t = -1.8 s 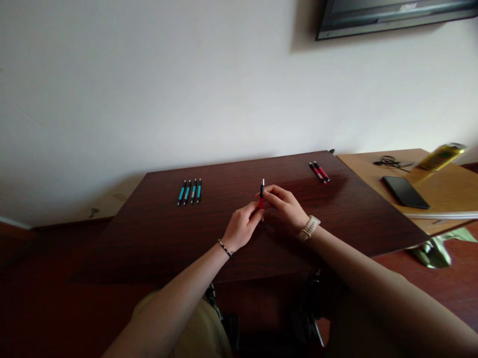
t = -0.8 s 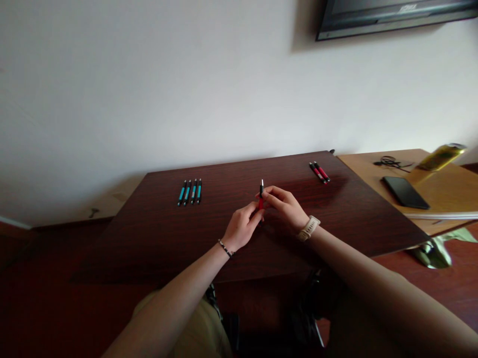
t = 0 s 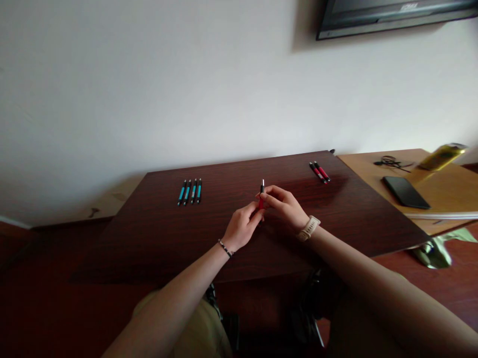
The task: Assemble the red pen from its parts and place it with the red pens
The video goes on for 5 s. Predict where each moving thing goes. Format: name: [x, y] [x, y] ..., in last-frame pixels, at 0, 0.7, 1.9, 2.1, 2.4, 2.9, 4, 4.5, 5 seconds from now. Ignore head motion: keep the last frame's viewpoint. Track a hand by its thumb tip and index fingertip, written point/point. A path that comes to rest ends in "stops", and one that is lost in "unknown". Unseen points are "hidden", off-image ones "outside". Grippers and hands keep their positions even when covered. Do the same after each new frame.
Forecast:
red pen with black grip: [261, 202] [262, 202] [261, 202] [261, 203] [261, 202] [262, 201] [267, 196] [267, 214] [258, 210]
left hand: [264, 211]/[267, 211] [263, 210]/[266, 213] [264, 210]/[266, 212] [264, 210]/[266, 214] [265, 211]/[266, 215] [267, 209]/[265, 213] [255, 198]/[266, 206] [265, 206]/[277, 207] [260, 202]/[277, 206]
right hand: [262, 195]/[260, 196] [262, 195]/[259, 197] [262, 195]/[259, 199] [261, 196]/[260, 200] [261, 197]/[263, 200] [262, 195]/[266, 198] [273, 184]/[267, 188] [266, 194]/[259, 203] [260, 196]/[254, 203]

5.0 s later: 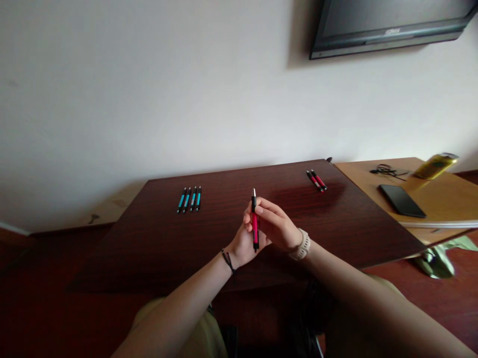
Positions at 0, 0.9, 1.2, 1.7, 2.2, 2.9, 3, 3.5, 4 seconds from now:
red pen with black grip: [255, 221] [253, 216] [255, 208] [252, 209] [254, 204] [281, 190] [287, 189] [305, 176] [314, 178]
left hand: [257, 212]/[274, 217] [251, 210]/[255, 207] [249, 206]/[251, 206] [241, 201]/[242, 200] [240, 195]/[237, 191] [270, 178]/[267, 180] [279, 177]/[273, 178] [299, 162]/[297, 166] [307, 163]/[307, 170]
right hand: [256, 209]/[251, 215] [252, 221]/[248, 215] [255, 213]/[256, 209] [255, 214]/[257, 227] [265, 216]/[264, 208] [292, 206]/[295, 202] [298, 203]/[301, 200] [317, 188]/[318, 184] [324, 189]/[329, 188]

